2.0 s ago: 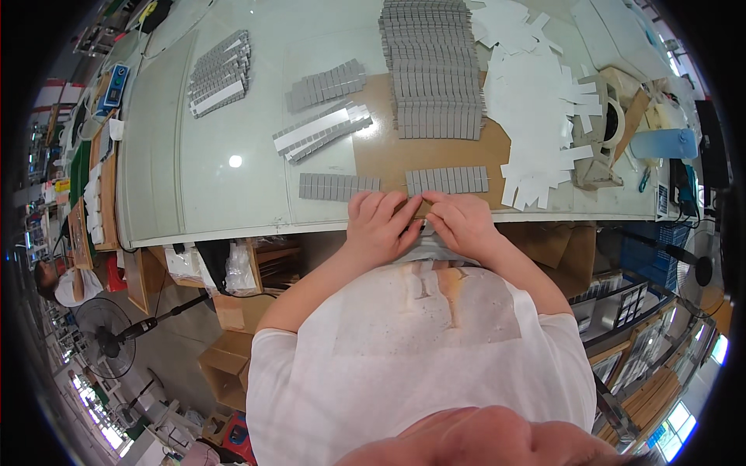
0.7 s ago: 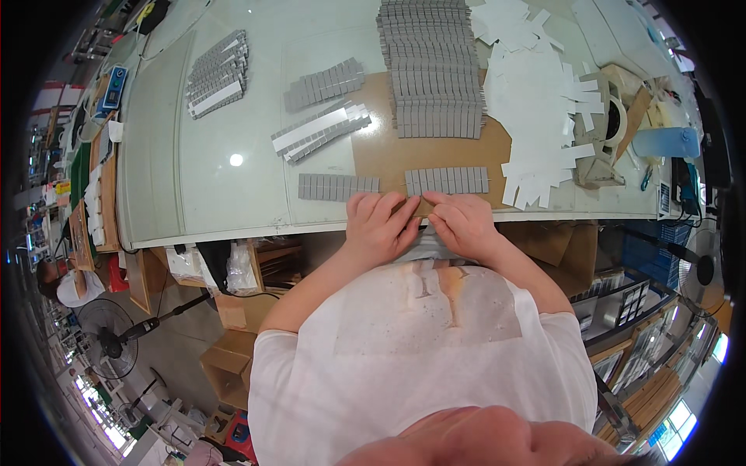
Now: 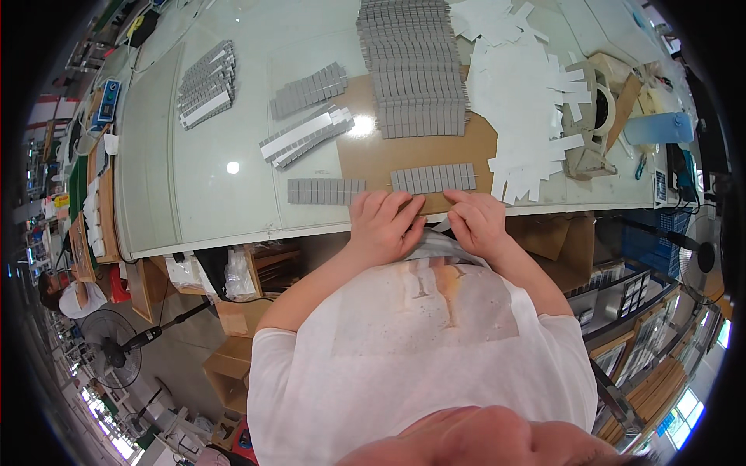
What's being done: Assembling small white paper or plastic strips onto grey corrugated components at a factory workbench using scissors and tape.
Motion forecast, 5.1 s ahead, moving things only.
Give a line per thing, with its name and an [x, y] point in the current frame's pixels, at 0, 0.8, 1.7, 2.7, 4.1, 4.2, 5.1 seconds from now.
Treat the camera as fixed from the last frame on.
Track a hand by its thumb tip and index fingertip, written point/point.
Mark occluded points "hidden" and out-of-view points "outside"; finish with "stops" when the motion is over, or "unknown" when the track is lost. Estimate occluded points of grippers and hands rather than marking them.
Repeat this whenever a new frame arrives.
left hand: [418, 220]/[420, 201] [417, 219]/[417, 198] [442, 217]/[444, 195] unknown
right hand: [450, 213]/[455, 210] [433, 218]/[438, 214] [459, 215]/[465, 211] [460, 212]/[465, 210] [470, 212]/[476, 211] [470, 212]/[476, 211] [478, 209]/[482, 209]

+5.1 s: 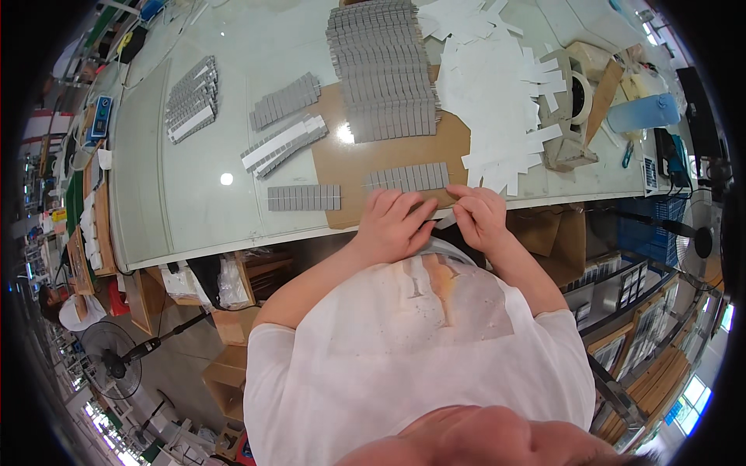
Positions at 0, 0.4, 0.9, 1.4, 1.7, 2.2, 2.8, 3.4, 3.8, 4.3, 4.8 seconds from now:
white paper strip: [445, 223] [434, 229] [428, 227] [426, 232] [425, 231] [423, 212] [404, 179] stops
left hand: [428, 223]/[433, 202] [385, 221]/[389, 206] [417, 226]/[418, 194] [417, 225]/[418, 194] [416, 225]/[417, 195] [378, 222]/[377, 202] [381, 222]/[378, 200] [381, 220]/[379, 200] [380, 219]/[378, 199] [373, 220]/[374, 200] [392, 224]/[394, 203]
right hand: [456, 206]/[460, 206] [445, 214]/[449, 214] [437, 208]/[440, 208] [436, 208]/[439, 206] [437, 208]/[441, 207] [465, 179]/[460, 167] [447, 165]/[446, 162] [444, 168]/[444, 164] [497, 170]/[500, 162] [577, 128]/[577, 134] [578, 193]/[577, 195]

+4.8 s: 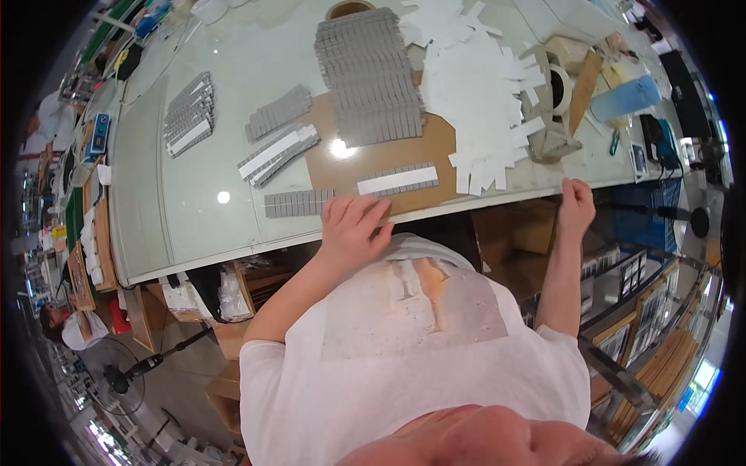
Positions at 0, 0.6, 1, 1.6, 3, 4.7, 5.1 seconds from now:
left hand: [384, 226]/[385, 205] [426, 225]/[427, 191] [427, 225]/[427, 190] [407, 238]/[406, 225] [393, 224]/[405, 193] [394, 219]/[403, 197] [399, 192]/[388, 187]
right hand: [565, 184]/[565, 186] [442, 209]/[445, 207] [440, 209]/[445, 207] [422, 229]/[423, 225] [418, 211]/[420, 208] [424, 208]/[428, 206] [434, 181]/[438, 182]

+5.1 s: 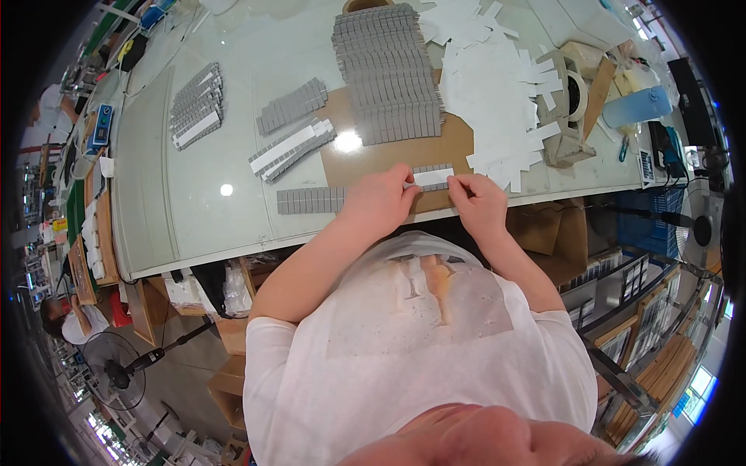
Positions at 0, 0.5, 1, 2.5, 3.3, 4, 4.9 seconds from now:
left hand: [416, 191]/[405, 185] [411, 194]/[400, 190] [413, 190]/[397, 187] [396, 231]/[391, 200] [392, 229]/[387, 207] [391, 231]/[386, 205] [388, 250]/[389, 243]
right hand: [451, 181]/[455, 182] [448, 187]/[456, 188] [450, 185]/[457, 175] [587, 132]/[583, 131] [516, 188]/[518, 186] [411, 205]/[394, 197] [436, 211]/[440, 186]

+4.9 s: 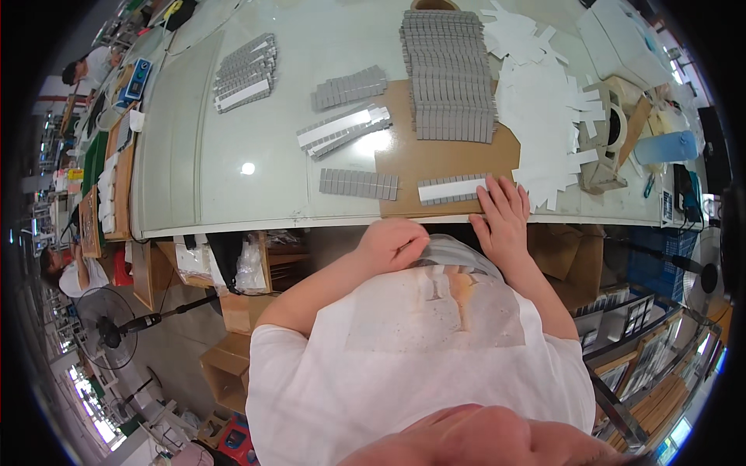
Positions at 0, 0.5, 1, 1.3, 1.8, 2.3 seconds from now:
grey ribbed strip: [455, 190] [383, 171] [340, 128] stops
white paper strip: [453, 189] [383, 170] [338, 128] stops
grey ribbed strip: [359, 184] [359, 184] [359, 184] [415, 184] [432, 173] [430, 180]
left hand: [425, 245]/[426, 239] [353, 186]/[355, 193] [334, 161]/[315, 149] [404, 233]/[406, 200] [427, 228]/[426, 196] [401, 222]/[399, 197]
right hand: [474, 216]/[482, 192] [446, 210]/[448, 182] [463, 220]/[474, 187] [494, 218]/[511, 186] [522, 211]/[525, 201] [562, 195]/[564, 187]

